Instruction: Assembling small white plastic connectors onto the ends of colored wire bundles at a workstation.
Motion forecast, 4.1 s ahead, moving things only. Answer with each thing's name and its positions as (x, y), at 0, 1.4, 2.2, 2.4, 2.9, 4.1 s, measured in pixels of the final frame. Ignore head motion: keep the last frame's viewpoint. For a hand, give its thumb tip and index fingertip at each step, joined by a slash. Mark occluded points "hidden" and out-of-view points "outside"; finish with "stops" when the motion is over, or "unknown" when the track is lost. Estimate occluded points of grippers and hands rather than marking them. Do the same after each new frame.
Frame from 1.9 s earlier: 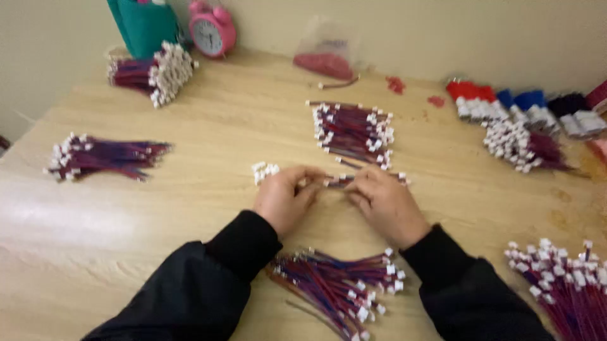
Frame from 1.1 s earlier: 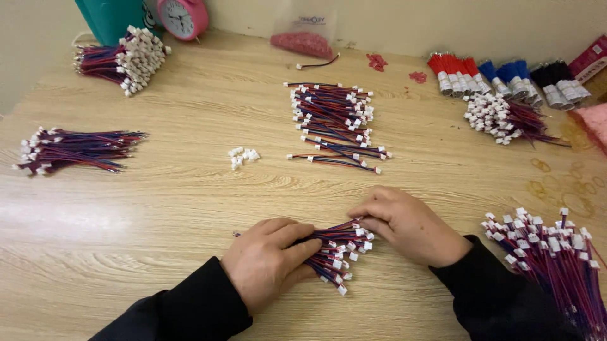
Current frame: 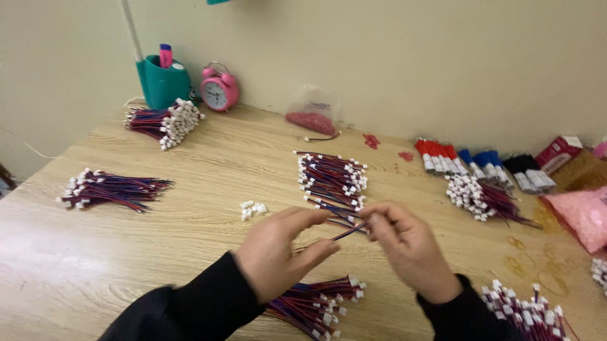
red and blue wire set with white connectors: (353, 230) (323, 224) (315, 225) (315, 224) (321, 229) (317, 225)
small white plastic connector: hidden hidden hidden hidden (239, 209) (290, 220)
left hand: (335, 243)/(332, 218) (296, 223)/(295, 223) (291, 223)/(292, 226) (294, 221)/(295, 224) (244, 217)/(238, 209) (286, 221)/(291, 216)
right hand: (374, 219)/(360, 217) (305, 225)/(310, 235) (303, 229)/(299, 234) (305, 225)/(304, 232) (308, 230)/(310, 237) (306, 226)/(306, 231)

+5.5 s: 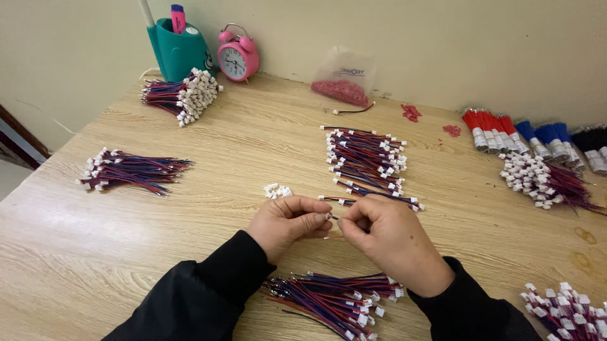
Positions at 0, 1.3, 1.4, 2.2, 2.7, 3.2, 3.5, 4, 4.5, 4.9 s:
right hand: (345, 222)/(352, 233) (345, 222)/(352, 237) (346, 221)/(353, 237) (344, 223)/(350, 237) (342, 226)/(348, 237) (342, 227)/(351, 239) (342, 227)/(350, 239) (341, 226)/(345, 236) (339, 230)/(341, 233) (347, 221)/(342, 223)

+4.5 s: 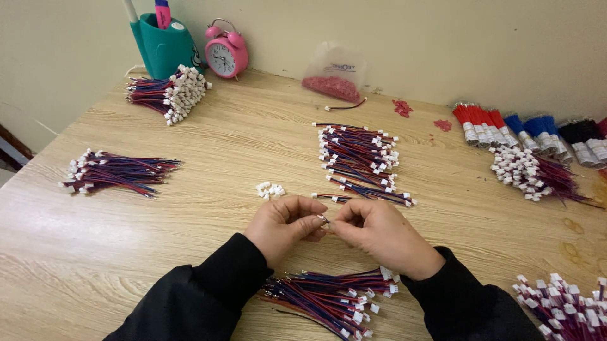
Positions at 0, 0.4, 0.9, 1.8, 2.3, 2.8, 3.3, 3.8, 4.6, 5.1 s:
small white plastic connector: (322, 219) (314, 209) (323, 215) (322, 214) (323, 214) (318, 208) (318, 215) (321, 216) (323, 217) (320, 212)
left hand: (322, 221)/(324, 210) (312, 209)/(313, 202) (321, 216)/(321, 218) (319, 215)/(321, 216) (321, 215)/(322, 220) (314, 209)/(318, 208) (314, 214)/(321, 209) (316, 214)/(322, 209) (320, 215)/(324, 212) (320, 212)/(322, 200)

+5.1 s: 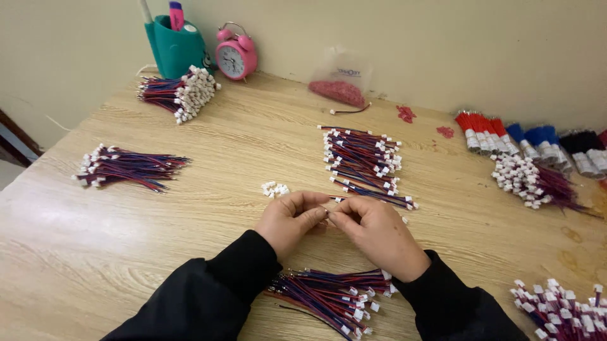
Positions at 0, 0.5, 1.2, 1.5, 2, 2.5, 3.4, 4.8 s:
red and blue wire set with white connectors: (355, 216) (353, 208) (346, 205) (345, 201) (344, 201) (344, 205) (364, 202) (364, 202)
small white plastic connector: (324, 210) (322, 208) (311, 201) (312, 199) (312, 200) (317, 201) (332, 201) (332, 201)
red and blue wire set with white connectors: hidden hidden hidden hidden hidden hidden (360, 270) (378, 240)
left hand: (325, 211)/(327, 199) (318, 206)/(321, 199) (307, 194)/(309, 188) (308, 196)/(311, 192) (310, 197)/(313, 193) (313, 200)/(315, 195) (334, 222)/(336, 211) (336, 248)/(335, 246)
right hand: (334, 215)/(332, 218) (332, 215)/(330, 215) (320, 217)/(320, 214) (325, 211)/(325, 209) (326, 204)/(326, 204) (322, 206)/(324, 208) (379, 269)/(374, 257) (415, 227)/(429, 244)

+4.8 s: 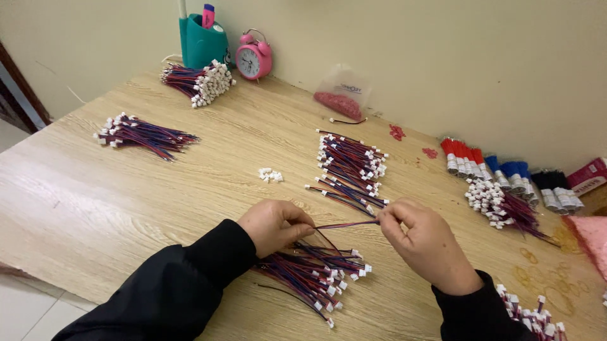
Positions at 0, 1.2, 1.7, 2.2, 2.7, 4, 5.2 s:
red and blue wire set with white connectors: (347, 224) (353, 198) (334, 200) (329, 191) (329, 194) (324, 194) (325, 204)
left hand: (311, 230)/(311, 230) (326, 198)/(324, 204) (312, 201)/(315, 200) (306, 194)/(306, 189) (304, 190)/(303, 189) (302, 190)/(302, 183) (266, 188)/(270, 185)
right hand: (379, 215)/(390, 232) (380, 196)/(390, 213) (330, 198)/(325, 192) (321, 191)/(318, 194) (317, 190)/(315, 196) (317, 196)/(313, 199) (315, 202)/(311, 204)

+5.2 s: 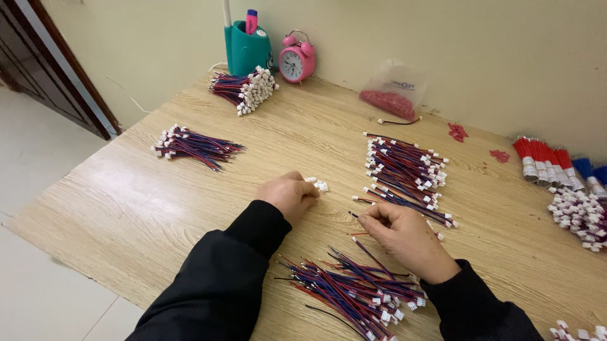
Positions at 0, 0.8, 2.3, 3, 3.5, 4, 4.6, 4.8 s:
small white plastic connector: hidden (345, 199) (356, 211) (355, 210) (355, 208) (352, 201) (352, 206) (353, 206)
left hand: (312, 201)/(316, 196) (344, 204)/(345, 195) (352, 211)/(353, 211) (353, 213)/(354, 210) (352, 211)/(354, 209) (349, 204)/(351, 202) stops

